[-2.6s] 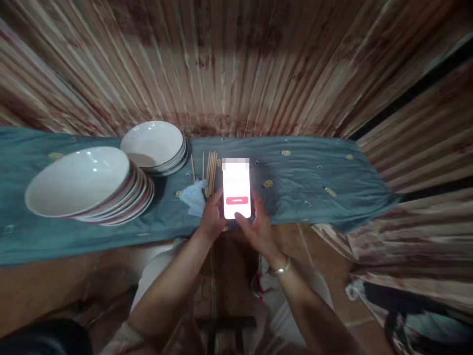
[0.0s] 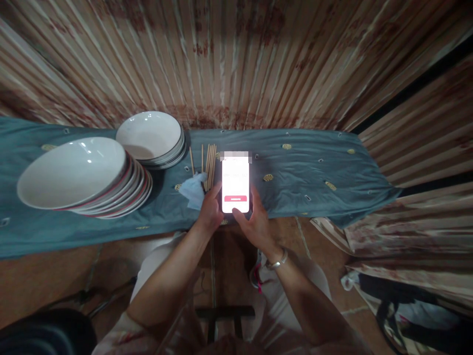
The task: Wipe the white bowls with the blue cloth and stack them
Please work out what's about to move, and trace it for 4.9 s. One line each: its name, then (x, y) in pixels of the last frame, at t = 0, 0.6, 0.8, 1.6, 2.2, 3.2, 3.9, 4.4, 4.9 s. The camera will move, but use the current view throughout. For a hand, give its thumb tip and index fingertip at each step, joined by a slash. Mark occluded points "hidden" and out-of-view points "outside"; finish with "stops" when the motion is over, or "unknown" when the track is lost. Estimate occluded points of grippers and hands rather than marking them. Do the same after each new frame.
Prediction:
black smartphone: (236, 183) (243, 181) (253, 181) (338, 173) (348, 173) (353, 179) stops
light blue cloth: (193, 190) (193, 190) (193, 190) (193, 190) (193, 190) (187, 198) (169, 214) stops
white bowl with red flower print: (72, 174) (72, 174) (72, 174) (72, 174) (72, 174) (72, 174) (72, 174) (64, 178) outside
left hand: (223, 181)/(231, 178) (231, 179)/(241, 177) (243, 180)/(253, 180) (240, 187)/(243, 185) (225, 189)/(228, 186) (172, 213)/(182, 203) (17, 212)/outside (53, 195)/(47, 173) outside
right hand: (234, 208)/(248, 182) (235, 203)/(257, 180) (240, 201)/(265, 178) (328, 186)/(358, 175) (341, 182)/(368, 174) (198, 194)/(200, 173) (101, 165)/(141, 148) (107, 170)/(133, 148) (76, 164)/(116, 138)

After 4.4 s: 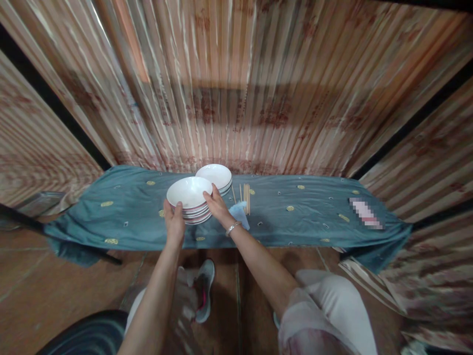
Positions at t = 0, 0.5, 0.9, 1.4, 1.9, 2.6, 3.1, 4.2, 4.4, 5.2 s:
light blue cloth: (239, 214) (239, 214) (239, 214) (239, 220) (291, 204) (261, 219) (299, 214) (271, 201) (278, 200) (263, 220)
white bowl with red flower print: (189, 192) (185, 186) (225, 187) (240, 194) (249, 196) (270, 210) (267, 209) (277, 215) (273, 214) (270, 209)
left hand: (180, 201)/(172, 191) (176, 197)/(162, 185) (217, 198)/(196, 185) (234, 203)/(224, 190) (243, 206)/(236, 193) (264, 217)/(257, 207) (261, 214)/(251, 203) (268, 215)/(263, 208) (267, 216)/(261, 207) (263, 213)/(254, 204)
right hand: (202, 191)/(210, 181) (202, 185)/(210, 175) (248, 190)/(245, 177) (242, 224)/(238, 212) (298, 205)/(293, 205) (271, 223)/(264, 226) (311, 207)/(301, 207) (269, 214)/(261, 202) (277, 214)/(268, 203) (270, 224)/(262, 223)

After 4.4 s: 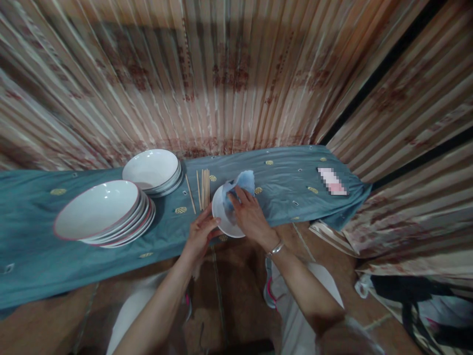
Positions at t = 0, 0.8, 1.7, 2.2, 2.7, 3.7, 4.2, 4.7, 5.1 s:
light blue cloth: (239, 188) (224, 216) (222, 195) (231, 184) (235, 191) (221, 215) (217, 197) (225, 182) (233, 186)
white bowl with red flower print: (231, 211) (227, 205) (235, 204) (232, 201) (231, 199) stops
left hand: (221, 218)/(218, 203) (216, 215)/(208, 200) (221, 210)/(219, 205) (223, 207)/(218, 199) (221, 203)/(216, 196) (216, 200)/(215, 199) stops
right hand: (237, 207)/(226, 195) (230, 222)/(221, 223) (224, 215)/(211, 199) (232, 202)/(222, 189) (237, 200)/(230, 192) (225, 208)/(214, 210) (223, 202)/(209, 191) (227, 198)/(218, 183) (233, 196)/(226, 186)

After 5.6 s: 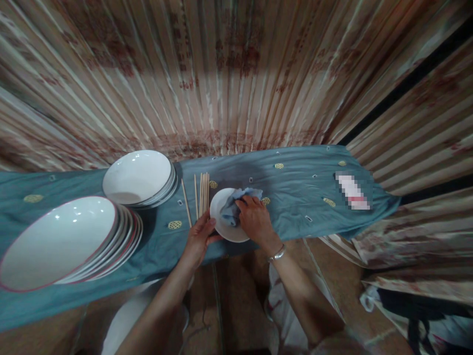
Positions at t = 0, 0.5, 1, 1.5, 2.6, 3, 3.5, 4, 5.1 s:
light blue cloth: (238, 203) (235, 223) (233, 235) (225, 230) (227, 198) (235, 199) (239, 208) (235, 223) (224, 218)
right hand: (241, 210)/(235, 204) (244, 212)/(243, 218) (239, 220)/(235, 230) (230, 224)/(216, 226) (238, 209)/(225, 192) (245, 209)/(234, 193) (248, 212)/(241, 207) (247, 217)/(244, 220) (228, 228)/(215, 216)

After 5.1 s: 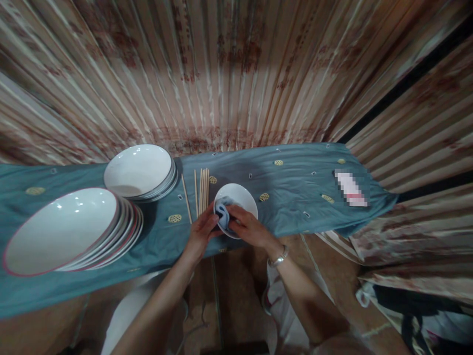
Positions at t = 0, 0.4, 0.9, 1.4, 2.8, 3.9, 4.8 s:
light blue cloth: (223, 212) (222, 209) (235, 211) (244, 209) hidden (235, 187) (238, 197)
white bowl with red flower print: (236, 210) (236, 209) (237, 206) (238, 205) (226, 196) (222, 202) (216, 201)
left hand: (218, 215)/(217, 203) (212, 211)/(218, 203) (220, 217)/(216, 202) (229, 218)/(230, 200) (213, 198)/(214, 202) (208, 198)/(213, 198) (198, 196)/(203, 193)
right hand: (227, 221)/(214, 210) (221, 224)/(214, 209) (229, 225)/(229, 223) (236, 224)/(243, 224) unknown

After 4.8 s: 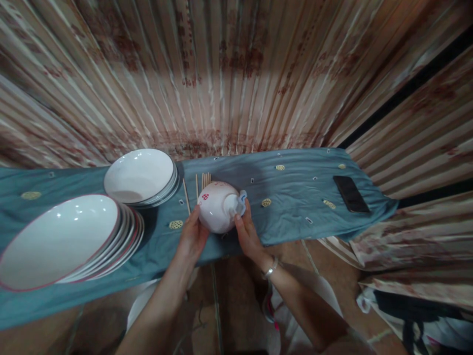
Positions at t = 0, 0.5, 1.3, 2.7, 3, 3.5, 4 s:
light blue cloth: (241, 203) (238, 211) (231, 219) (239, 197) (244, 193) (248, 192) (249, 199)
white bowl with red flower print: (219, 207) (218, 208) (220, 206) (230, 214) (231, 211) (231, 209) (228, 208)
left hand: (201, 202)/(206, 199) (198, 203)/(205, 195) (203, 206)/(213, 196) (208, 203)/(229, 207) (211, 203)/(229, 208) (214, 203)/(224, 204) (206, 200)/(219, 197)
right hand: (236, 215)/(243, 197) (226, 232)/(242, 208) (215, 258)/(217, 229) (236, 215)/(232, 193) (246, 209)/(241, 187) (254, 202)/(249, 186) (253, 205)/(249, 192)

